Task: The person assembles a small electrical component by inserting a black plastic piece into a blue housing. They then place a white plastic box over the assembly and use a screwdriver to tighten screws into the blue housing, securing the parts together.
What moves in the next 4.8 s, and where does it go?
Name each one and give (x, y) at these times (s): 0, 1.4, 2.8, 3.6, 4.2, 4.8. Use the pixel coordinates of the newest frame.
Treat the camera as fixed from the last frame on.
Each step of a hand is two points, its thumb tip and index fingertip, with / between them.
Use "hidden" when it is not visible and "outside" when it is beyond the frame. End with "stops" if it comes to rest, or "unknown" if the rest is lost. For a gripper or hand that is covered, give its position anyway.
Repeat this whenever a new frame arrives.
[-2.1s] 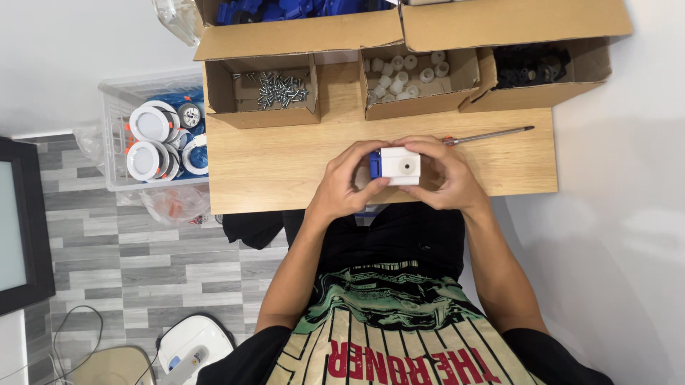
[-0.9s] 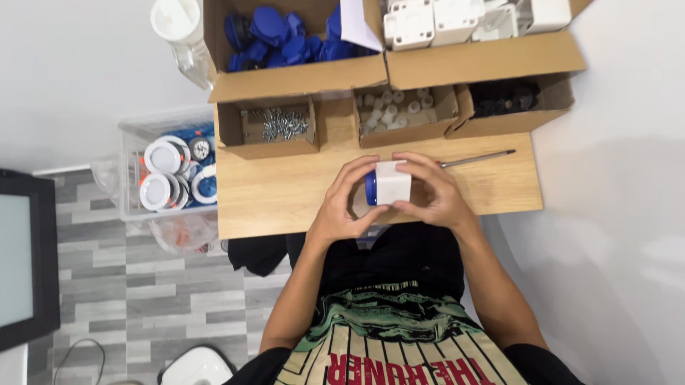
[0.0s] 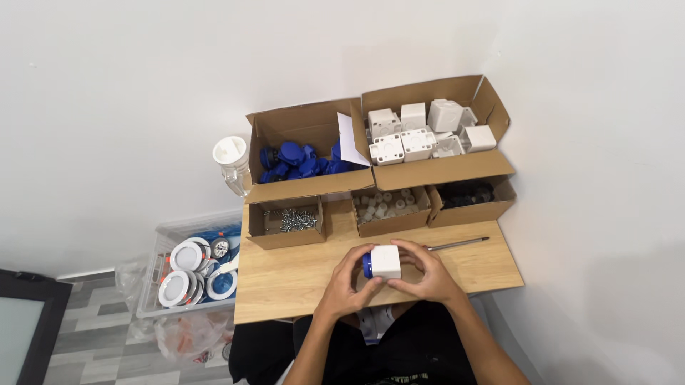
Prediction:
white box with blue socket cap: (382, 262) (218, 283) hidden hidden hidden hidden
blue socket housing: hidden hidden hidden hidden (345, 256) (370, 276)
left hand: (385, 279)/(375, 246) (213, 283)/(205, 269) (296, 164)/(294, 154) (335, 162)/(324, 150) (346, 264)/(340, 239) (381, 290)/(382, 287)
right hand: (389, 284)/(392, 241) (391, 273)/(390, 251) (390, 274)/(387, 263) (391, 274)/(389, 267) (398, 271)/(394, 262) (458, 193)/(469, 195)

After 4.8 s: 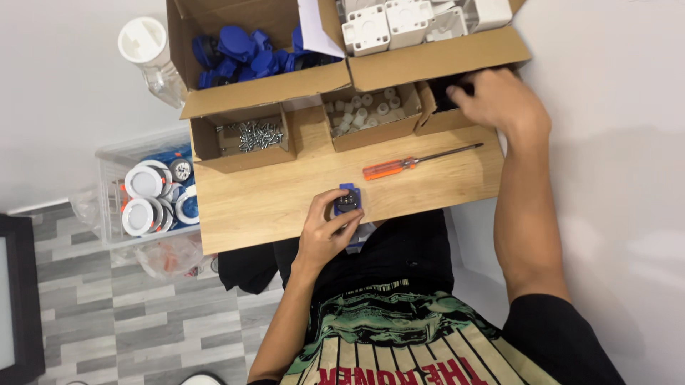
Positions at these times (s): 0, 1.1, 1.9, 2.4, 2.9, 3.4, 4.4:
black gasket piece: hidden hidden (422, 169) (361, 212) (354, 202) stops
left hand: (360, 215)/(361, 212) (367, 225)/(348, 191) (367, 231)/(341, 191) (355, 215)/(351, 200) (349, 214)/(352, 210) stops
right hand: (453, 94)/(465, 95) (470, 91)/(465, 89) (435, 159)/(442, 153) (375, 211)/(377, 205) (370, 212)/(368, 206) stops

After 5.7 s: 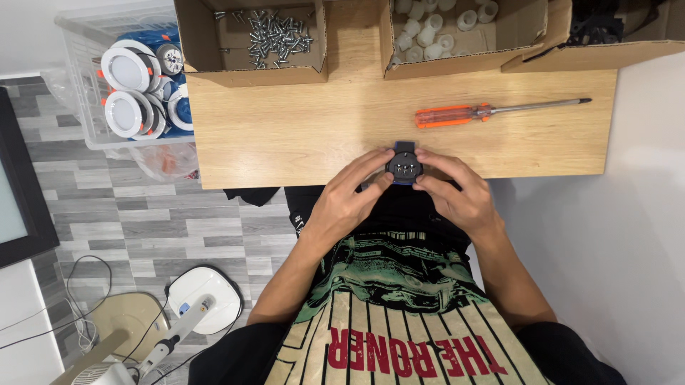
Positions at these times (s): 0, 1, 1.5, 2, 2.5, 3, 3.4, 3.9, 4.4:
blue socket housing: (405, 165) (405, 171) (405, 175) (405, 182) (410, 176) (378, 161) (369, 172) (356, 173) (340, 176)
black gasket piece: (405, 165) (405, 171) (405, 175) (406, 185) (411, 179) (377, 164) (369, 172) (357, 173) (344, 177)
white plastic box: hidden hidden hidden hidden outside outside outside outside (407, 171)
left hand: (390, 176)/(396, 176) (416, 194)/(399, 158) (414, 191)/(400, 163) (418, 195)/(405, 177) (397, 181)/(396, 166) (354, 158)/(355, 156) (349, 172)/(346, 176) (347, 191)/(329, 182) (342, 195)/(315, 174)
right hand: (412, 175)/(413, 176) (428, 175)/(424, 169) (422, 165)/(416, 159) (424, 169)/(421, 163) (429, 174)/(429, 166) (478, 108)/(483, 94) outside outside (404, 191)/(432, 130)

